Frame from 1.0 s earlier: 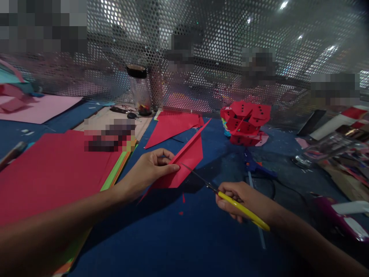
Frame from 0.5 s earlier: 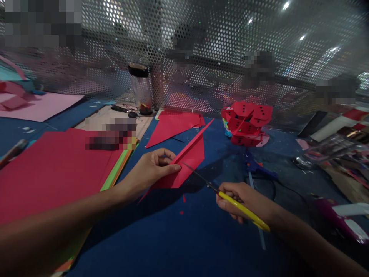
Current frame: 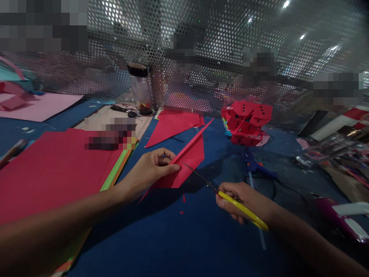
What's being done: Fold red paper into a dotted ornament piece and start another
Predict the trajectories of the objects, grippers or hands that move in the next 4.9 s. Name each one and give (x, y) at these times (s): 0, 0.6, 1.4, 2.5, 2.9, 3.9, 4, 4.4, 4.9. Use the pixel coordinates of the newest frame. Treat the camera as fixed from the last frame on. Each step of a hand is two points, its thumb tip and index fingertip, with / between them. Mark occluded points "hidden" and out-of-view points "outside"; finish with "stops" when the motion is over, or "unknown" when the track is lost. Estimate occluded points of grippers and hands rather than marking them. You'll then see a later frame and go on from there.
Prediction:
folded red paper piece: (183, 165) (183, 165) (183, 164) (183, 165) (182, 164) (182, 159) (185, 165) (185, 170) (193, 187)
scissors with yellow and red handles: (221, 194) (221, 194) (220, 193) (220, 194) (220, 193) (222, 160) (215, 152) (202, 140) (204, 140)
left hand: (183, 167)/(174, 160) (183, 166)/(174, 160) (183, 167)/(175, 160) (183, 167)/(174, 160) (182, 167)/(174, 160) (181, 164)/(173, 155) (183, 169)/(176, 160) (185, 175)/(177, 167) (192, 190)/(186, 181)
right hand: (214, 204)/(222, 207) (215, 204)/(222, 207) (215, 203)/(222, 206) (216, 202)/(222, 206) (215, 202)/(222, 205) (220, 165)/(227, 165) (215, 157)/(220, 155) (208, 141)/(208, 137) (207, 178)/(202, 176)

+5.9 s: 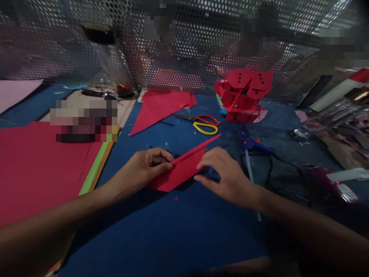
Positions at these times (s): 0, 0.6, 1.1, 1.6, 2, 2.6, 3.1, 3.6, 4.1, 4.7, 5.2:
folded red paper piece: (180, 171) (181, 179) stops
left hand: (179, 165)/(174, 164) (176, 173)/(176, 172) (172, 174)/(178, 177) unknown
right hand: (200, 173)/(201, 168) (193, 187)/(190, 185) (192, 187)/(191, 186) (191, 189)/(190, 186) (190, 184)/(190, 184) (191, 182)/(192, 183) (191, 181)/(193, 184) (192, 181)/(192, 183) (192, 181)/(192, 182) (192, 180)/(192, 182) (192, 183)/(187, 181)

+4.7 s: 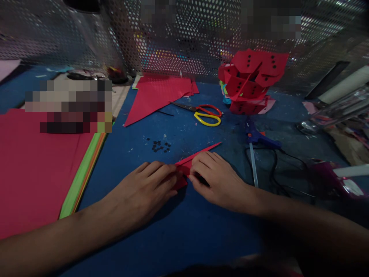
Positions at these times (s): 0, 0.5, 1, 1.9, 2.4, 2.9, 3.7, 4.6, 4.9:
left hand: (175, 189)/(177, 183) (173, 187)/(177, 184) (173, 186)/(179, 184) (172, 186)/(180, 181) (173, 187)/(180, 181) (174, 187)/(182, 176) (174, 187)/(178, 179) stops
right hand: (193, 174)/(192, 176) (192, 178)/(188, 176) (191, 180)/(187, 177) (197, 187)/(194, 185) (198, 184)/(192, 181) (198, 182)/(188, 178) (195, 180)/(184, 174) (198, 183)/(188, 178) (196, 180)/(184, 174)

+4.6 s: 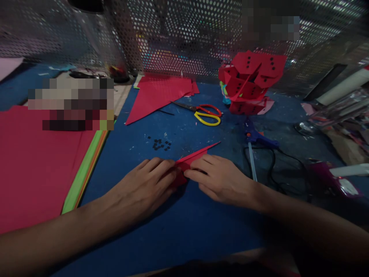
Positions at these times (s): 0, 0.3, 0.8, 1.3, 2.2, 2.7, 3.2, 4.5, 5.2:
folded red paper piece: (180, 168) (180, 168) (179, 168) (181, 168) (183, 169) (184, 172) (182, 169) (185, 178) (184, 179)
left hand: (173, 186)/(177, 179) (176, 186)/(177, 176) (175, 186)/(177, 177) (173, 185)/(177, 177) (174, 187)/(178, 178) (174, 187)/(181, 180) (168, 178)/(175, 178) (175, 176)/(176, 178) (174, 172)/(172, 176)
right hand: (197, 181)/(187, 176) (196, 178)/(184, 172) (196, 177)/(184, 173) (199, 181)/(193, 182) (200, 168)/(190, 162) (198, 164)/(195, 162) (203, 166)/(199, 165) (193, 176)/(188, 174) (191, 176)/(188, 176)

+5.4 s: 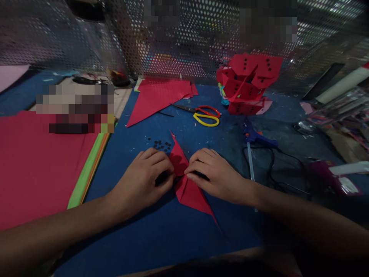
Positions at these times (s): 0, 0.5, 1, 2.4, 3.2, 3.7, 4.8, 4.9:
left hand: (173, 172)/(172, 175) (173, 172)/(171, 176) (173, 172)/(171, 176) (171, 172)/(171, 175) (174, 181)/(177, 180) (172, 179)/(174, 181) (168, 181)/(171, 184) (168, 181)/(171, 184)

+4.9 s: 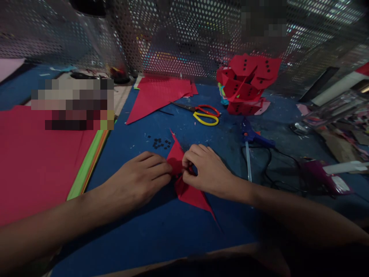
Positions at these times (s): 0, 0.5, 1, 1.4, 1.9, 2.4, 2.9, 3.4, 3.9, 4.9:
left hand: (168, 178)/(170, 181) (166, 178)/(178, 177) (166, 178)/(179, 177) (166, 179)/(179, 177) (165, 180)/(180, 178) (165, 186)/(177, 181) (158, 195)/(177, 182) (155, 200)/(176, 184) (156, 198)/(177, 184) (157, 194)/(176, 183)
right hand: (187, 169)/(187, 169) (188, 169)/(187, 169) (190, 168)/(186, 167) (191, 167)/(186, 166) (191, 167)/(185, 166) (190, 166)/(186, 166) (189, 167)/(186, 166) (190, 166)/(186, 165) (189, 161)/(187, 163) (186, 161)/(188, 159)

